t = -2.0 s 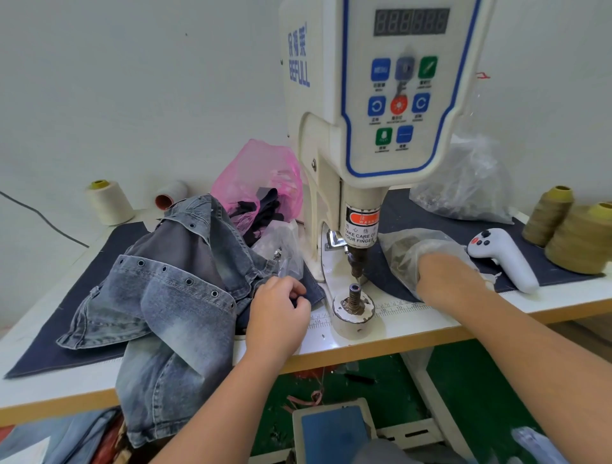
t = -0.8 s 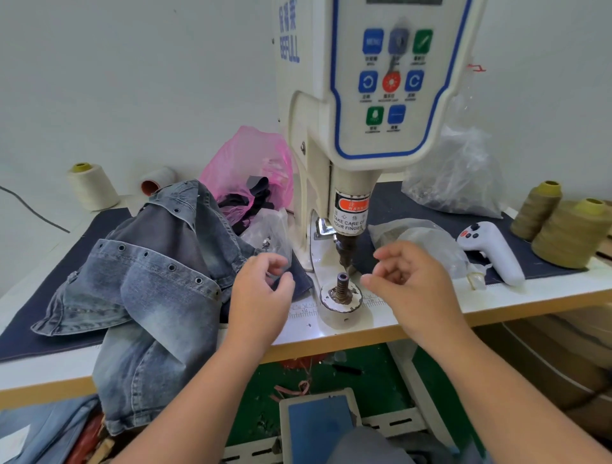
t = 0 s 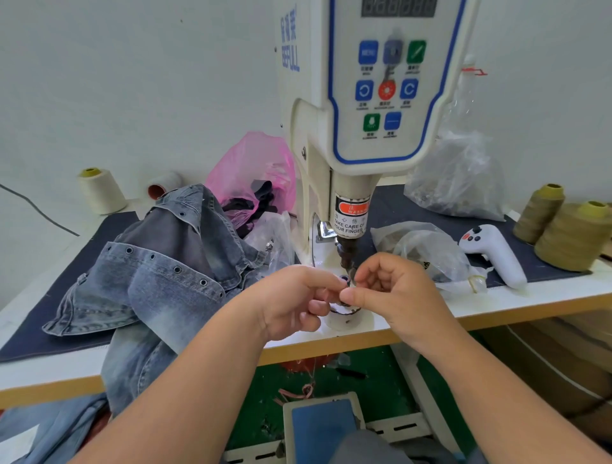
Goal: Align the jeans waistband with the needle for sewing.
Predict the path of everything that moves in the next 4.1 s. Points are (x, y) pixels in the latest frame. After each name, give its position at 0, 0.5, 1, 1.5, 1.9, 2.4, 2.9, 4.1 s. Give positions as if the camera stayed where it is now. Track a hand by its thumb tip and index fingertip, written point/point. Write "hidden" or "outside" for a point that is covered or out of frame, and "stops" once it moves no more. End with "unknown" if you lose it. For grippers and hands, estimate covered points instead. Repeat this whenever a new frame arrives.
gray-blue denim jeans with eyelets: (161, 287) (161, 287) (161, 287) (161, 287) (161, 287) (161, 287) (171, 307) (192, 333)
small brass rivet cap: (346, 288) (340, 269) (343, 269) (343, 269) (347, 269) hidden hidden hidden
left hand: (345, 290)/(339, 293) (339, 273)/(331, 276) (342, 275)/(340, 275) (339, 276)/(340, 276) (337, 274)/(345, 276) (329, 271)/(343, 275) (212, 196)/(199, 189) (175, 271)/(206, 205)
right hand: (336, 297)/(352, 281) (345, 303)/(358, 295) (347, 308)/(358, 298) (341, 318)/(350, 311) (333, 318)/(343, 311) (340, 319)/(349, 312) (329, 314)/(338, 308) (283, 243)/(280, 211)

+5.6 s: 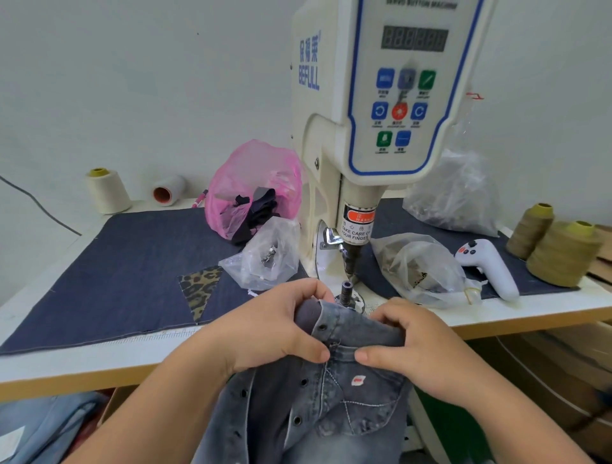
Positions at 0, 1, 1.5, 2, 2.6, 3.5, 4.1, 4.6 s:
gray-blue denim jeans with eyelets: (311, 402) (328, 396) (322, 389) (345, 382) (339, 376) (339, 369) (355, 365) (354, 363)
left hand: (327, 361)/(335, 319) (326, 319)/(323, 317) (330, 299)/(331, 296) (333, 293)/(331, 291) (331, 298)/(326, 286) (341, 263)/(330, 262) (334, 253)/(321, 263) (333, 284)/(326, 285)
right hand: (350, 355)/(360, 332) (363, 351)/(369, 338) (361, 346)/(347, 313) (370, 297)/(370, 291) (360, 298)/(354, 287) (362, 294)/(375, 275) (376, 295)/(374, 265) (365, 291)/(367, 261)

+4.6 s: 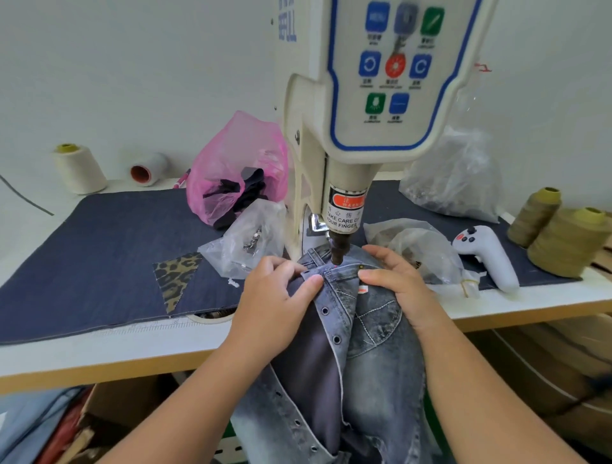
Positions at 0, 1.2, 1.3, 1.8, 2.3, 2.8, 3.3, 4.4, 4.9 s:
right hand: (354, 283)/(358, 250) (377, 283)/(372, 254) stops

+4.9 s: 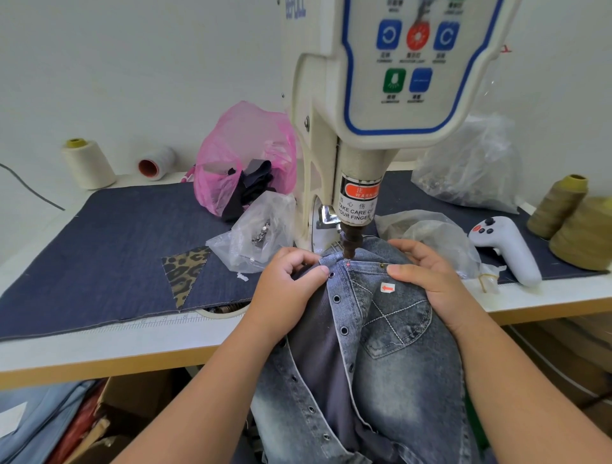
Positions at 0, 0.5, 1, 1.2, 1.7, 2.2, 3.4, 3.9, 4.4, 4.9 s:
small brass rivet cap: hidden hidden hidden hidden hidden hidden hidden (348, 267) (348, 267) (337, 281)
left hand: (326, 268)/(327, 271) (325, 268)/(328, 270) (324, 270)/(326, 270) (324, 270)/(326, 270) (324, 270)/(327, 270) (323, 269)/(327, 271) (323, 270)/(326, 271) (320, 273)/(327, 271) (321, 272)/(328, 270) (312, 273)/(315, 279)
right hand: (389, 275)/(384, 247) (389, 274)/(383, 247) (382, 279)/(382, 247) (390, 275)/(383, 248) (389, 274)/(382, 247) (381, 278)/(382, 249) (389, 274)/(381, 246) (389, 275)/(382, 247) (389, 272)/(381, 247) (407, 275)/(389, 247)

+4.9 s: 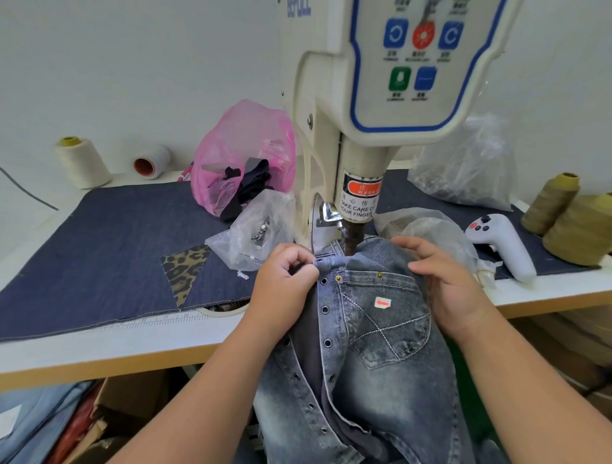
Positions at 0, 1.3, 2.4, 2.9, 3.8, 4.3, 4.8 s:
gray-blue denim jeans with eyelets: (356, 362) (275, 415) (130, 326) (147, 342) (133, 301) stops
small brass rivet cap: (338, 278) (258, 313) (63, 156) hidden hidden hidden hidden
left hand: (312, 271)/(316, 276) (231, 283)/(240, 280) (112, 225)/(127, 186) (147, 243)/(148, 191) (254, 232)/(262, 230) (260, 216)/(261, 220) (322, 235)/(326, 236)
right hand: (407, 272)/(389, 243) (342, 378)/(376, 375) (280, 332)/(273, 321) (327, 331)/(325, 328) (427, 256)/(419, 262) stops

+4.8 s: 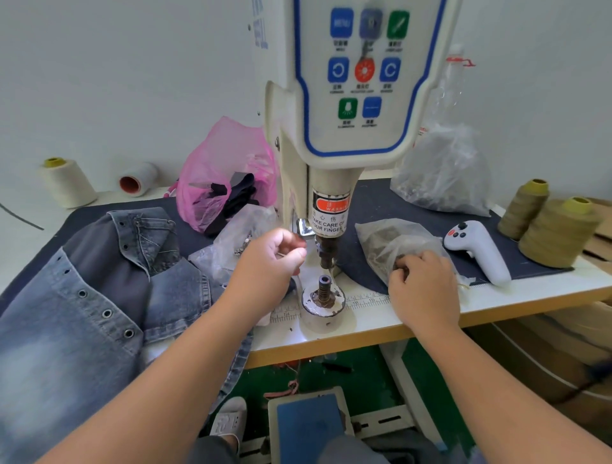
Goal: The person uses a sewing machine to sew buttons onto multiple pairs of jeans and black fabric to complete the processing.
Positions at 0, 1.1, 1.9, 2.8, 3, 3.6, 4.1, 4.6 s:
small silver rivet tack: (302, 246) (312, 266) (325, 276) stops
left hand: (301, 249)/(304, 249) (308, 267)/(311, 271) (323, 276)/(319, 253) (306, 276)/(312, 261) (294, 246)/(299, 238) (241, 257)/(246, 249) stops
right hand: (403, 263)/(399, 268) (404, 264)/(399, 270) (404, 264)/(400, 271) (404, 264)/(402, 273) (405, 265)/(404, 271) (420, 265)/(417, 268) (408, 260)/(401, 269) (409, 261)/(409, 274)

